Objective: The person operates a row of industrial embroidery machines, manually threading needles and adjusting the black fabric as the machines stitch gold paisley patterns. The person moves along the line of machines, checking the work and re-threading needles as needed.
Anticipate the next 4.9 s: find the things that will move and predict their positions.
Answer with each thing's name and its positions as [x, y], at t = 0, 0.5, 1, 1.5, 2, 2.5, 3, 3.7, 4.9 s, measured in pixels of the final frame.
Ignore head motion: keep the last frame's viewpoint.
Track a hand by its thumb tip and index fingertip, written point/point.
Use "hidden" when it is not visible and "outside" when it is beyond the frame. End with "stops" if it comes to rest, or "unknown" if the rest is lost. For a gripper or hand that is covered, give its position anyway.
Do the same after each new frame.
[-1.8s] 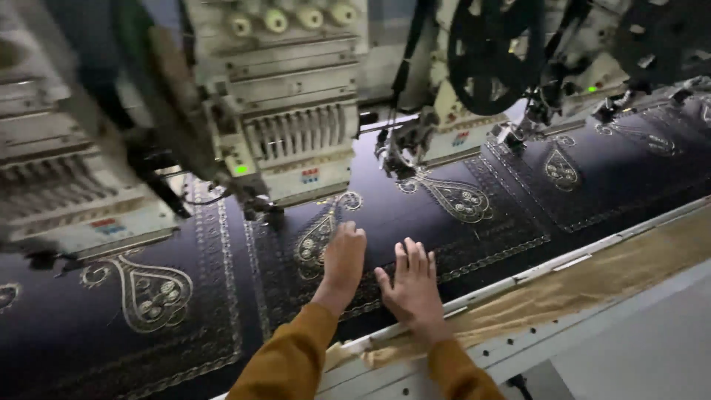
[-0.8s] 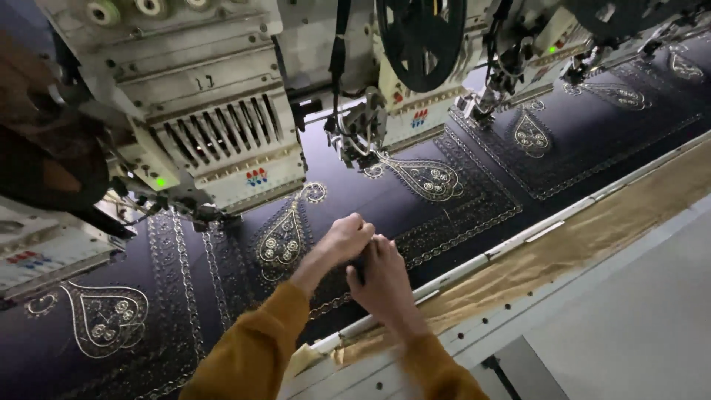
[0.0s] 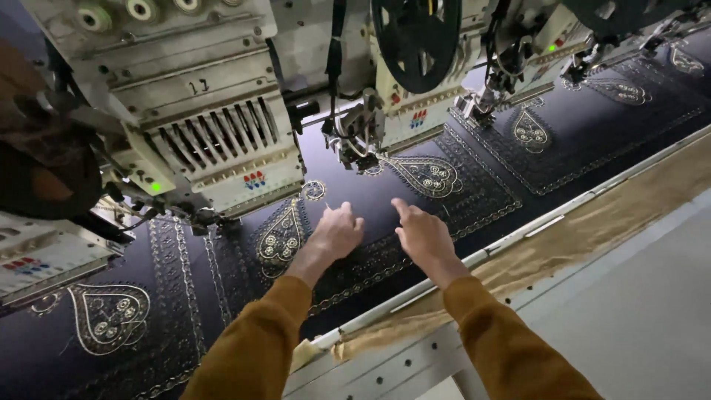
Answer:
loose gold thread scrap: [328, 207] [367, 257] [364, 208] [364, 202] [364, 197] [373, 198] hidden hidden hidden
left hand: [364, 224]/[349, 223] [387, 283]/[391, 283] [393, 227]/[392, 231] [408, 210]/[400, 210] [414, 208]/[397, 215] [403, 206]/[400, 211] [271, 289]/[267, 305] [140, 364]/[107, 348] unknown
right hand: [400, 230]/[394, 206] [408, 240]/[407, 207] [425, 240]/[446, 220] [417, 230]/[434, 211] [420, 228]/[435, 211] [414, 225]/[431, 205] [411, 227]/[430, 208] [206, 329]/[263, 294] unknown

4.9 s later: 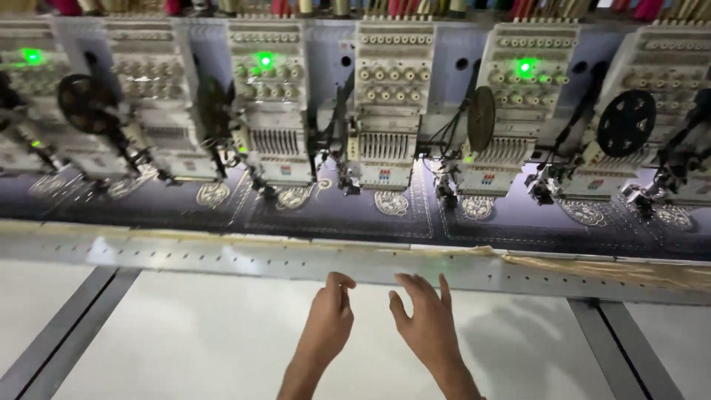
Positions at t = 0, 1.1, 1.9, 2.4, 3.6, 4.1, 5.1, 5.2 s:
left hand: [341, 293]/[351, 288] [407, 343]/[414, 327] [458, 207]/[461, 205] [458, 194]/[459, 191] [485, 231]/[492, 228] [469, 230]/[472, 227] [343, 207]/[339, 216] [347, 215]/[342, 220]
right hand: [393, 297]/[396, 279] [452, 355]/[455, 323] [483, 225]/[483, 216] [468, 228]/[466, 218] [479, 206]/[478, 217] [475, 182]/[474, 183] [392, 216]/[387, 210] [376, 218]/[373, 215]

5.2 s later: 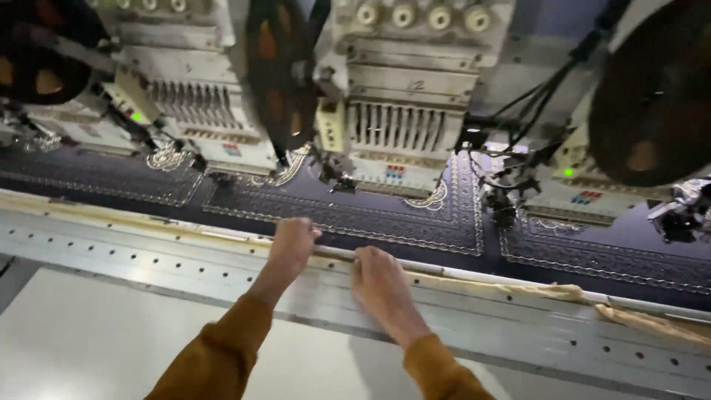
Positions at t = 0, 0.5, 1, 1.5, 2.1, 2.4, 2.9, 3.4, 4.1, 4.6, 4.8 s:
left hand: [319, 231]/[312, 238] [330, 240]/[325, 242] [313, 248]/[308, 237] [300, 287]/[300, 280] [286, 204]/[293, 200] [306, 179]/[312, 177] [319, 169]/[313, 169] [318, 180]/[311, 163] [315, 170]/[320, 170] [310, 174]/[325, 167] [315, 184]/[318, 182]
right hand: [358, 263]/[354, 254] [341, 270]/[348, 266] [332, 272]/[349, 266] [338, 280]/[352, 269] [319, 249]/[341, 260] [329, 256]/[330, 237] [328, 248]/[333, 238] [298, 256]/[325, 234] [290, 255]/[327, 237] [288, 256]/[327, 237] [279, 248]/[326, 235]

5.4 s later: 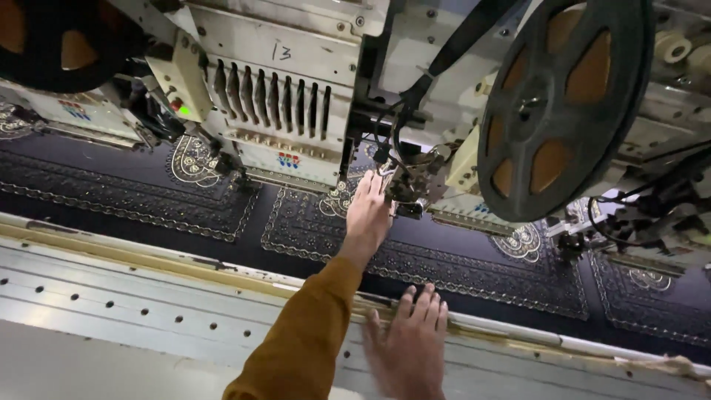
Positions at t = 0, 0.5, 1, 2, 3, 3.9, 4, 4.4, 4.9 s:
left hand: [377, 212]/[385, 187] [375, 182]/[387, 166] [384, 173]/[388, 177] [417, 274]/[404, 235] [541, 312]/[518, 268] [454, 307]/[438, 264] [412, 286]/[407, 251] [380, 247]/[382, 235] [360, 241]/[372, 238]
right hand: [368, 311]/[412, 289] [371, 312]/[412, 289] [370, 314]/[418, 293] [366, 329]/[417, 307] [532, 323]/[533, 301] [537, 339]/[533, 308] [538, 340]/[536, 306] [525, 338]/[532, 304] [516, 333]/[526, 305]

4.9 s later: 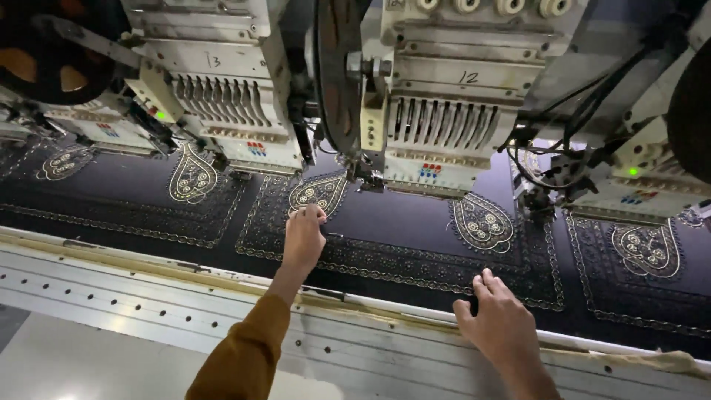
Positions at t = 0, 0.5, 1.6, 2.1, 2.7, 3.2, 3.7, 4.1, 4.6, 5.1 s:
left hand: [312, 226]/[322, 222] [346, 240]/[347, 245] [440, 300]/[451, 302] [408, 282]/[416, 281] [211, 260]/[213, 253] [163, 221]/[175, 225] [159, 203]/[160, 199] [185, 200]/[180, 199] [182, 207]/[183, 198] [124, 215]/[127, 220]
right hand: [461, 305]/[476, 279] [457, 309]/[474, 280] [474, 314]/[465, 287] [473, 307]/[464, 291] [316, 265]/[324, 246] [295, 241]/[305, 250] [213, 205]/[220, 203] [207, 217]/[218, 212] [201, 226]/[214, 206] [174, 253]/[192, 234]

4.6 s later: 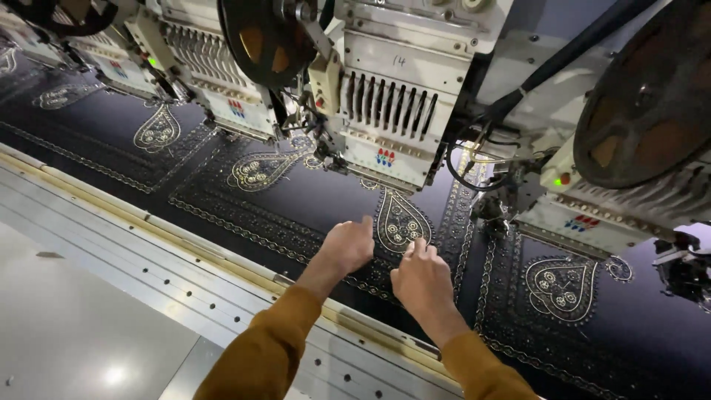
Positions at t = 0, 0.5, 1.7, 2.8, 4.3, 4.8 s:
left hand: [366, 241]/[364, 230] [362, 258]/[363, 264] unknown
right hand: [401, 273]/[414, 251] [403, 311]/[413, 288] unknown

